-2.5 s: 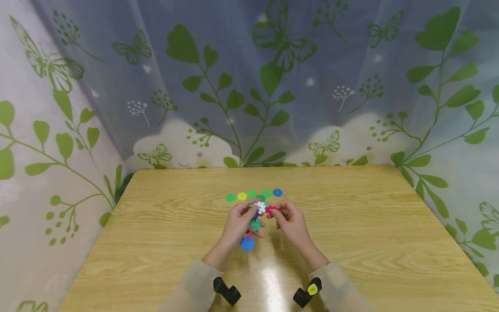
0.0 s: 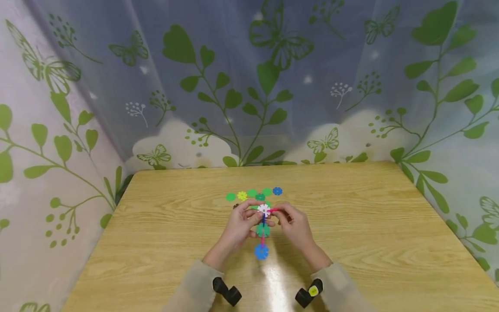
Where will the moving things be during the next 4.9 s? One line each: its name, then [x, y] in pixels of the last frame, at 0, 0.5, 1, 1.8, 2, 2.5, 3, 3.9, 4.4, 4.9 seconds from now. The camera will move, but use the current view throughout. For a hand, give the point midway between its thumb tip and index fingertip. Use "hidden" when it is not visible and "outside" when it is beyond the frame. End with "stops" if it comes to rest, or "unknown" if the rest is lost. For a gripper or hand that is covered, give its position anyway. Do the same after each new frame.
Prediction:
chain of interlocked snowflake discs: [263, 231] [257, 229] [253, 227] [252, 227] [251, 227] [250, 227] [251, 227] [252, 225] stops
pink snowflake disc: [274, 210] [268, 210] [264, 209] [262, 208] [263, 208] [261, 208] [262, 208] [263, 206] stops
blue snowflake disc: [278, 191] [278, 191] [278, 191] [277, 191] [277, 191] [278, 193] [281, 198] [282, 201] [278, 204] [274, 204]
left hand: [264, 204] [258, 202] [255, 200] [253, 199] stops
right hand: [272, 209] [271, 207] [275, 199] [275, 186] [274, 185] [276, 192] [279, 192] [281, 196] [277, 197] [273, 196]

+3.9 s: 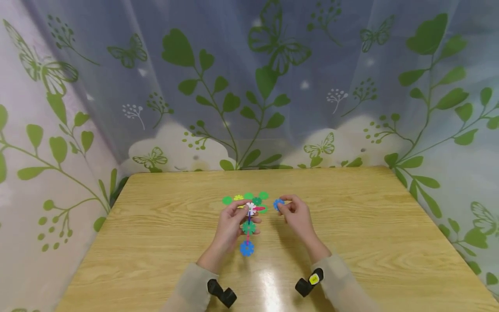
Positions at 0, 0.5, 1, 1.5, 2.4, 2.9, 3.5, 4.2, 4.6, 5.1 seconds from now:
blue snowflake disc: [279, 205] [275, 207] [271, 206] [271, 206] [270, 209] [268, 210] [267, 210] [257, 208] stops

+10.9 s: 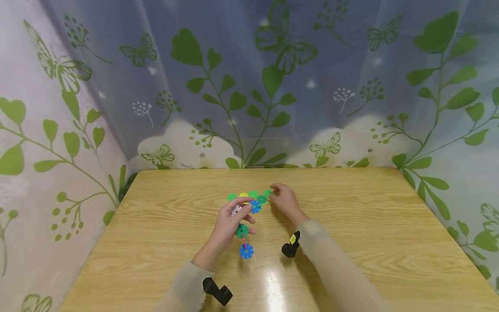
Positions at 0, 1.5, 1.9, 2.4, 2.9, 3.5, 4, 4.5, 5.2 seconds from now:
chain of interlocked snowflake discs: [242, 231] [242, 231] [243, 230] [242, 230] [243, 232] [241, 234] [243, 234] [246, 235] [254, 249]
blue snowflake disc: [255, 207] [254, 207] [256, 207] [255, 206] [255, 208] [254, 209] [256, 210] [259, 210] [258, 224]
light green snowflake disc: [268, 193] [275, 201] [274, 201] [273, 202] [271, 204] [270, 205] [271, 204] [273, 204] [267, 211]
left hand: [253, 200] [253, 200] [252, 200] [251, 199] [253, 201] [253, 204] [254, 204] [256, 204] [260, 211]
right hand: [269, 189] [274, 195] [274, 194] [274, 196] [272, 199] [271, 200] [271, 199] [274, 198] [267, 203]

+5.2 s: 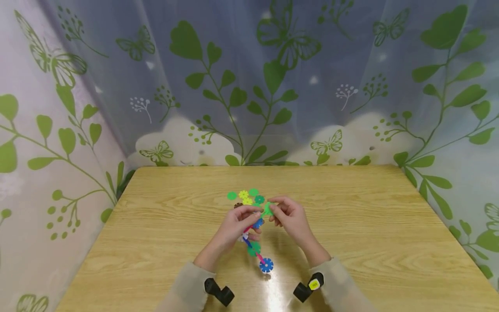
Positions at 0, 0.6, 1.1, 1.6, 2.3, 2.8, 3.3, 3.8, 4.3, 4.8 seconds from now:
chain of interlocked snowflake discs: [254, 249] [251, 253] [254, 257] [251, 258] [244, 255] [244, 251] [243, 250] [243, 251] [247, 249] [252, 248]
pink snowflake disc: hidden [247, 234] [247, 240] [245, 240] [235, 237] [230, 235] [229, 234] [230, 235] [233, 233] [237, 232]
blue snowflake disc: [258, 224] [255, 229] [254, 234] [252, 234] [241, 230] [236, 226] [235, 225] [235, 226] [239, 224] [242, 223]
light green snowflake disc: [268, 210] [264, 212] [260, 214] [258, 215] [247, 210] [241, 206] [239, 205] [240, 206] [243, 205] [245, 204]
left hand: [261, 209] [262, 210] [263, 212] [262, 211] [250, 206] [242, 201] [241, 201] [242, 201] [245, 199] [248, 197]
right hand: [268, 202] [265, 206] [264, 209] [263, 208] [264, 198] [256, 202] [255, 207] [257, 207] [260, 203] [259, 203]

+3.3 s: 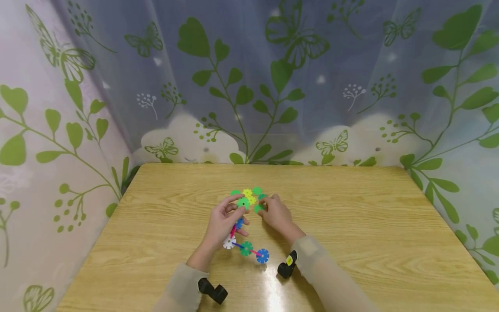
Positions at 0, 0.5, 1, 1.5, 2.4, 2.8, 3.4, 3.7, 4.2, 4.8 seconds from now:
chain of interlocked snowflake discs: [246, 249] [247, 249] [250, 248] [256, 247] [260, 247] [263, 247] [267, 247] [271, 246] [270, 247] [265, 247]
pink snowflake disc: [233, 232] [234, 233] [237, 231] [241, 230] [245, 230] [246, 231] [250, 232] [254, 233] [252, 232] [248, 233]
blue snowflake disc: [239, 224] [239, 224] [243, 223] [246, 221] [249, 221] [251, 221] [254, 223] [258, 224] [256, 224] [252, 223]
light green snowflake disc: [243, 204] [244, 205] [247, 203] [250, 202] [253, 201] stops
left hand: [246, 199] [246, 199] [249, 198] [252, 195] [255, 195] stops

